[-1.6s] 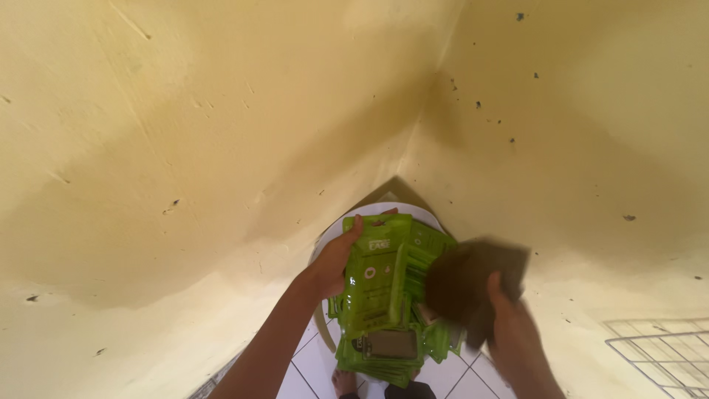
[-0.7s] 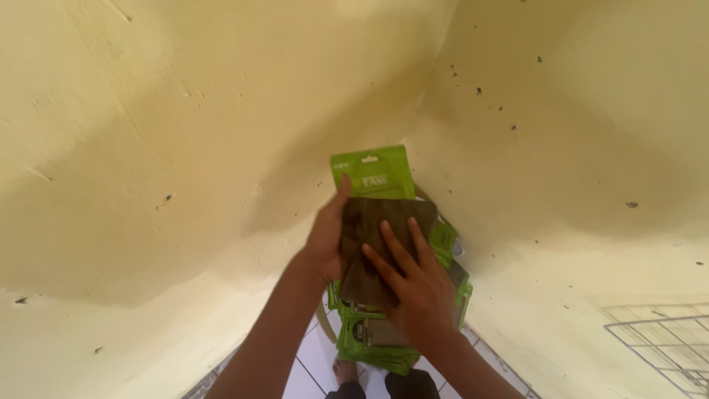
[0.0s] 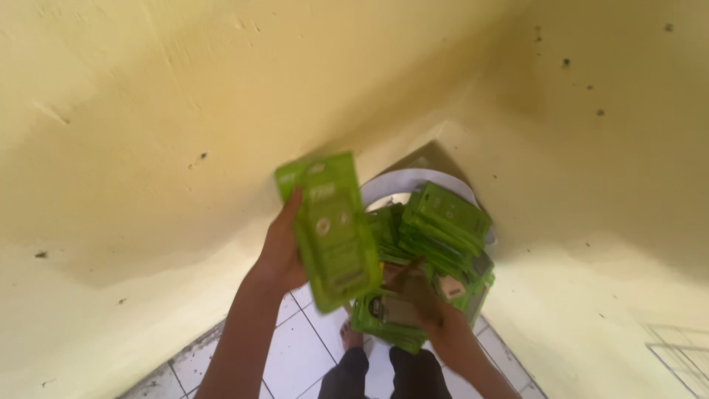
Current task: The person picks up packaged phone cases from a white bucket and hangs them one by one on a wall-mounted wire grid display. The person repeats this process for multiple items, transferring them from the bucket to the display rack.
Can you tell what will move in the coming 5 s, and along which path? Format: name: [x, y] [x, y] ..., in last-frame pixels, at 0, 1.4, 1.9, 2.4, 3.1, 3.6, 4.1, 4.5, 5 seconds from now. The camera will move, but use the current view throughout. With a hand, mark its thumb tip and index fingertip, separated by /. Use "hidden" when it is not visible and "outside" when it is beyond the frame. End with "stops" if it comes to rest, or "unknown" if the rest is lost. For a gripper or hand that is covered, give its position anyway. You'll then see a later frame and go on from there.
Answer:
dark brown wiping cloth: [414, 288] [338, 238] stops
green package with clear phone case: [330, 231] outside outside outside outside outside [462, 338] stops
left hand: [297, 194]/[341, 196] outside/[578, 353] outside unknown
right hand: [418, 312]/[420, 292] outside/[594, 396] outside unknown

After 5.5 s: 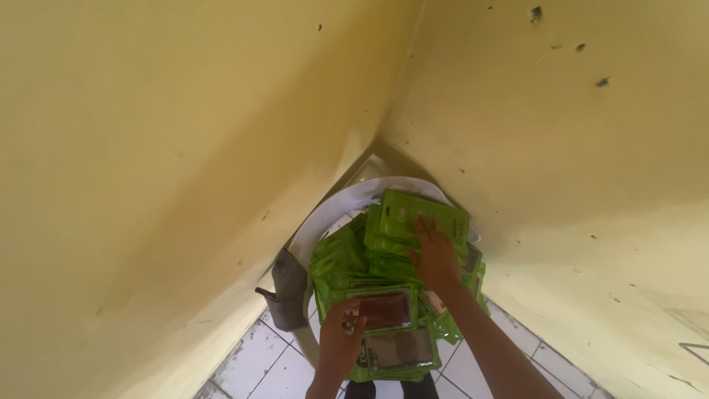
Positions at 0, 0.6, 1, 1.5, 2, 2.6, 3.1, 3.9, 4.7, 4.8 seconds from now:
dark brown wiping cloth: [287, 292] [287, 292] [287, 292] [285, 283] [411, 291] [465, 282] [414, 350] outside outside [432, 392]
green package with black phone case: [423, 219] [406, 269] [311, 357] [298, 391] [340, 324] [393, 250] [406, 251] [474, 296] [415, 307] [394, 313]
left hand: [364, 318]/[357, 302] [363, 314]/[342, 286] [302, 357]/[301, 348] [287, 388]/[285, 377] [327, 317]/[322, 305] [375, 256]/[420, 226] [356, 215]/[430, 202] outside/[437, 196] [371, 263]/[440, 246] [351, 247]/[419, 247]
right hand: [410, 249]/[417, 217] [418, 279]/[421, 266] [336, 303]/[340, 288] [287, 309]/[301, 266] [451, 277]/[421, 271] [412, 351]/[411, 269] outside/[390, 353] outside/[513, 370] outside/[425, 378] outside/[457, 347]

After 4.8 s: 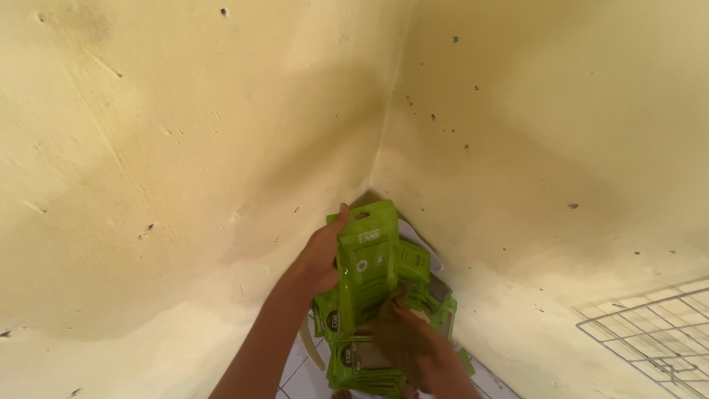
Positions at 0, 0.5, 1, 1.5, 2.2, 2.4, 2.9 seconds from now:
dark brown wiping cloth: [392, 330] [399, 218] [385, 221] [367, 251] [354, 320] [386, 345] [390, 281]
green package with black phone case: [368, 267] [398, 286] [384, 273] [367, 239] [346, 229] [336, 238] [338, 267]
left hand: [344, 207]/[377, 216] [370, 215]/[403, 222] [346, 211]/[388, 206] [342, 197]/[378, 208] [312, 181]/[351, 182] [292, 192]/[334, 192] [331, 239]/[293, 218]
right hand: [412, 336]/[410, 306] [396, 271]/[373, 225] [376, 248]/[364, 205] [346, 325]/[358, 258] [368, 359]/[353, 330] [400, 320]/[399, 316] [381, 305]/[391, 308]

